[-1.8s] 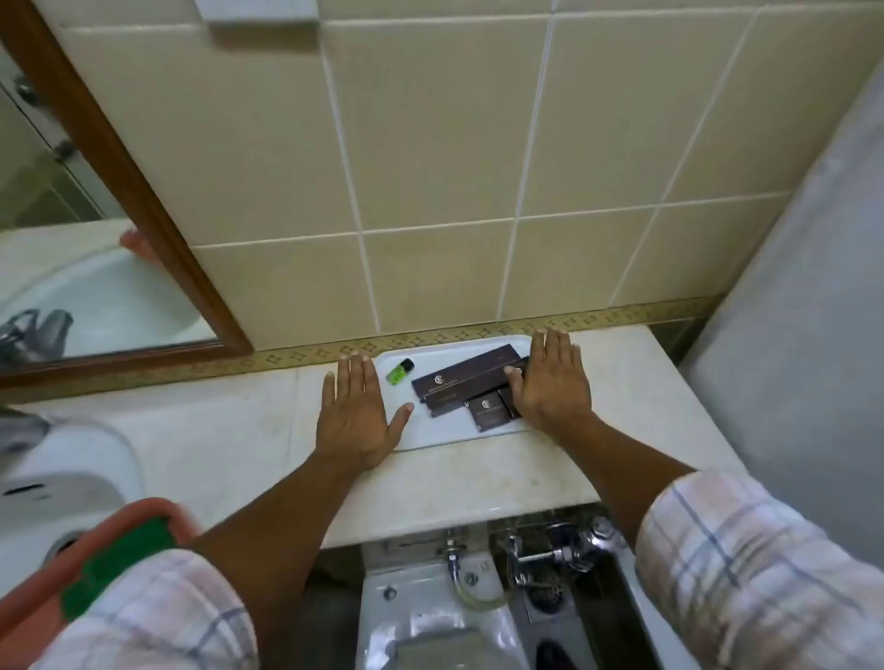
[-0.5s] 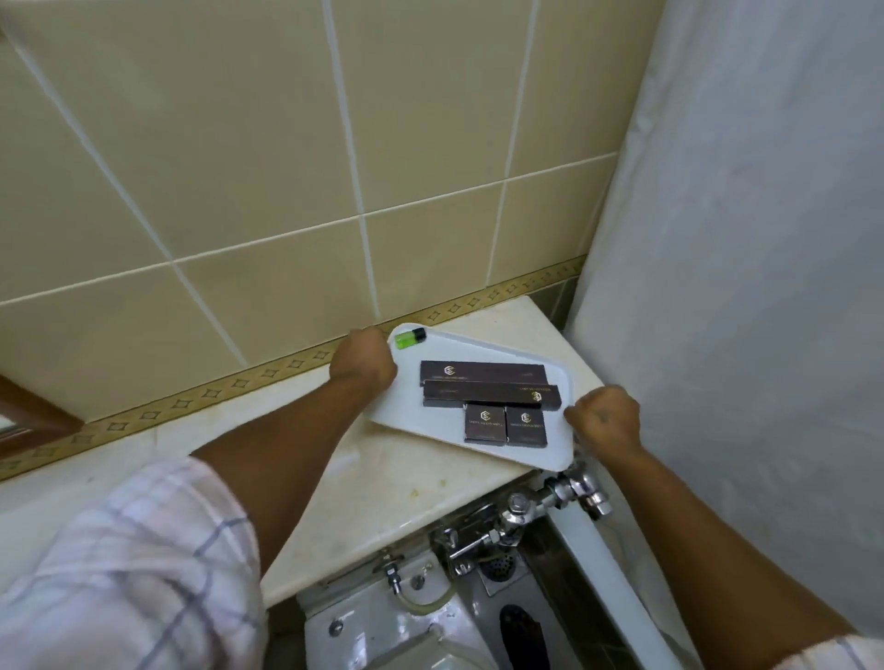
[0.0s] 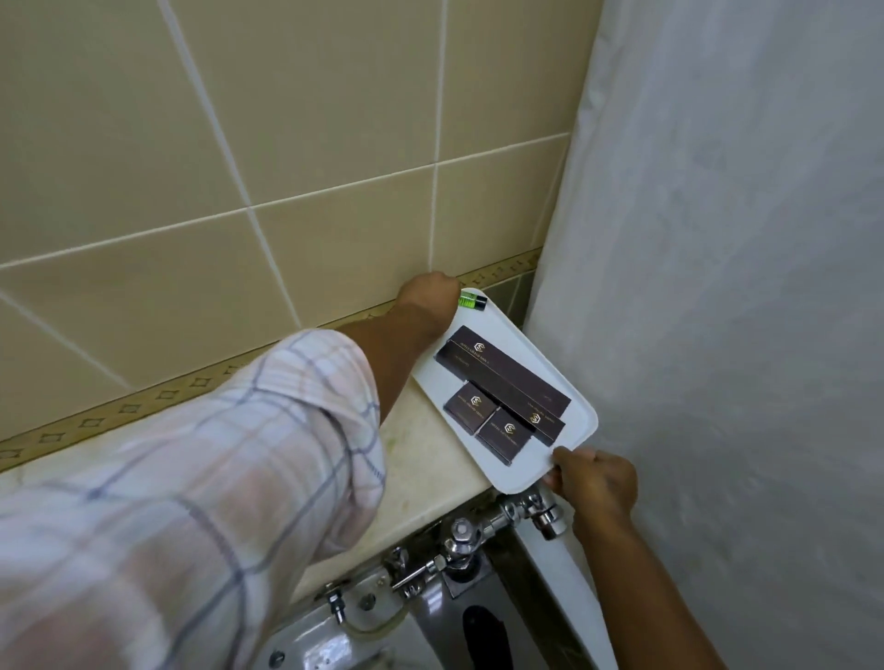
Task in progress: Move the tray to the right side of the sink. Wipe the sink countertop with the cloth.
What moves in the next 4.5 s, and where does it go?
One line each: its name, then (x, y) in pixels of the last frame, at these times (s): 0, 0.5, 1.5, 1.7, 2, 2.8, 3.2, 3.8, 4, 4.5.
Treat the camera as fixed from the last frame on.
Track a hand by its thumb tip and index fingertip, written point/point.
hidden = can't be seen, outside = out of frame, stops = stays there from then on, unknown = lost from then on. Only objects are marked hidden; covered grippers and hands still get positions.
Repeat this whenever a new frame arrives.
white tray with toiletries: (503, 391) (504, 389) hidden hidden hidden (438, 402) stops
folded green cloth: outside outside outside outside outside (77, 516) (110, 512) (113, 513) (184, 479) (363, 398)
left hand: (438, 294)/(442, 294) (451, 302)/(452, 307) outside outside outside (45, 560)/(38, 555) (12, 555)/(9, 505) (18, 545)/(17, 502) stops
right hand: (554, 456)/(559, 461) (545, 456)/(552, 458) outside outside outside (14, 477)/(44, 413) (24, 508)/(55, 451) (48, 510)/(63, 456) (132, 472)/(141, 426) (333, 384)/(332, 350)

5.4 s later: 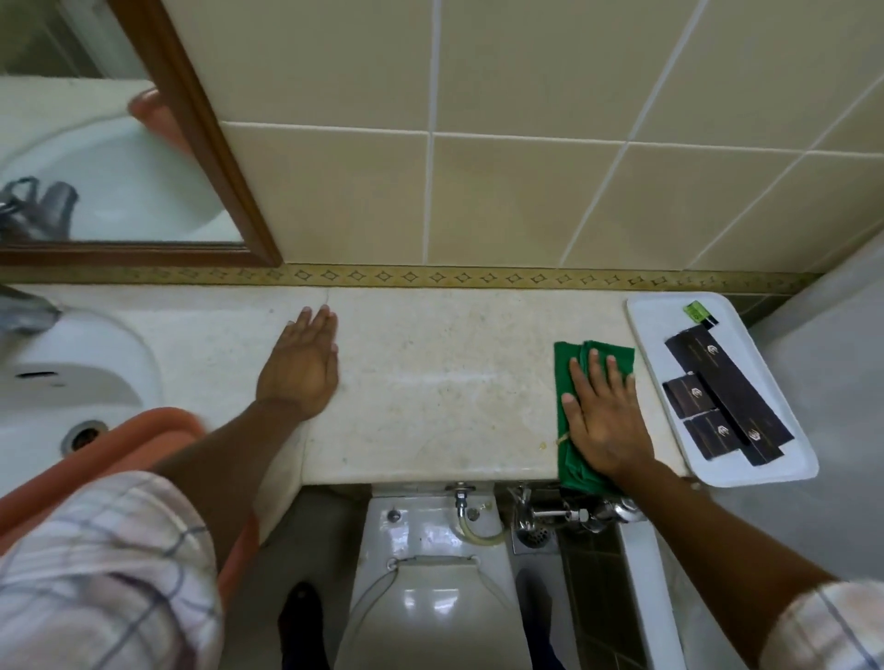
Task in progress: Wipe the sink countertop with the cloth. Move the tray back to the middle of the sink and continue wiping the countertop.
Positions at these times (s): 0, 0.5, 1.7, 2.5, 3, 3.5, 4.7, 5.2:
white tray with toiletries: (718, 387) (718, 387) (718, 387) (718, 387) (718, 387) (718, 387) (739, 394) (705, 387)
folded green cloth: (595, 414) (404, 420) (586, 375) (516, 425) (489, 417) (333, 346) hidden (331, 328)
left hand: (333, 345)/(328, 316) (333, 343)/(330, 312) (333, 345)/(329, 316) (329, 350)/(316, 316) (317, 393)/(293, 362) (307, 398)/(284, 370) (657, 303)/(659, 297) (582, 320)/(584, 322)
right hand: (569, 393)/(578, 355) (370, 404)/(383, 360) (570, 352)/(575, 322) (486, 407)/(502, 367) (457, 397)/(471, 358) (296, 341)/(293, 309) (775, 474)/(773, 497) (793, 454)/(796, 475)

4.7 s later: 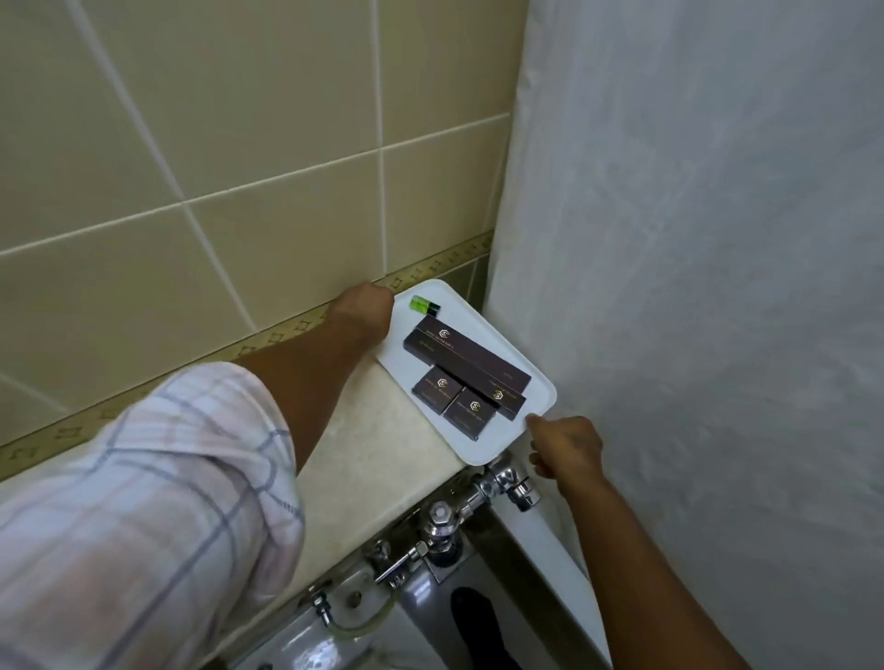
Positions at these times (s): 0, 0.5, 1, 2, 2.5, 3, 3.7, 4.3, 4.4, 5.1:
white tray with toiletries: (464, 370) (427, 386) (262, 434) (243, 434) stops
folded green cloth: hidden outside outside outside (213, 476) (420, 368) (410, 355) (458, 336) (464, 348) (407, 346)
left hand: (374, 317)/(379, 309) (300, 375)/(306, 375) (122, 541)/(117, 542) outside (160, 431)/(157, 419) (382, 328)/(369, 319) (383, 506)/(403, 462) (378, 493)/(400, 457) stops
right hand: (528, 418)/(535, 440) (526, 397)/(534, 415) (367, 362)/(371, 368) (0, 615)/(38, 562) (271, 486)/(291, 477) (461, 380)/(486, 371) (373, 350)/(366, 317) (439, 323)/(436, 297) (436, 341)/(433, 311) (366, 340)/(368, 310)

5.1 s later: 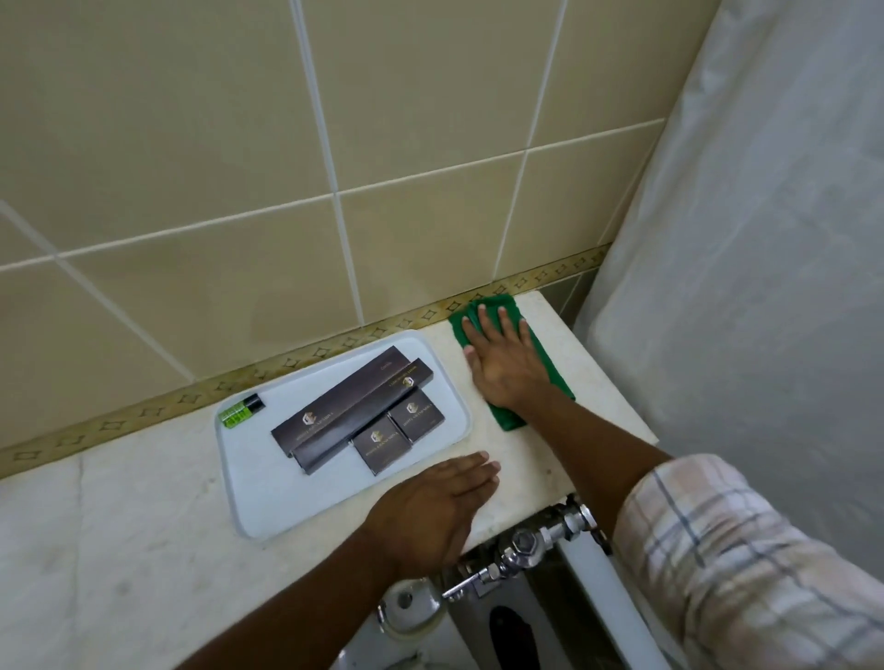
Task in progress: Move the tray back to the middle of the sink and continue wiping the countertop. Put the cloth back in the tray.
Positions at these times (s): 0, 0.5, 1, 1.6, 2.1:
folded green cloth: (508, 359) (553, 421) (554, 422) (54, 645) outside
left hand: (476, 514)/(497, 478) (499, 487)/(497, 481) (539, 372)/(527, 358) outside outside
right hand: (466, 347)/(468, 315) (524, 406)/(520, 371) (582, 443)/(600, 456) outside/(41, 489) outside

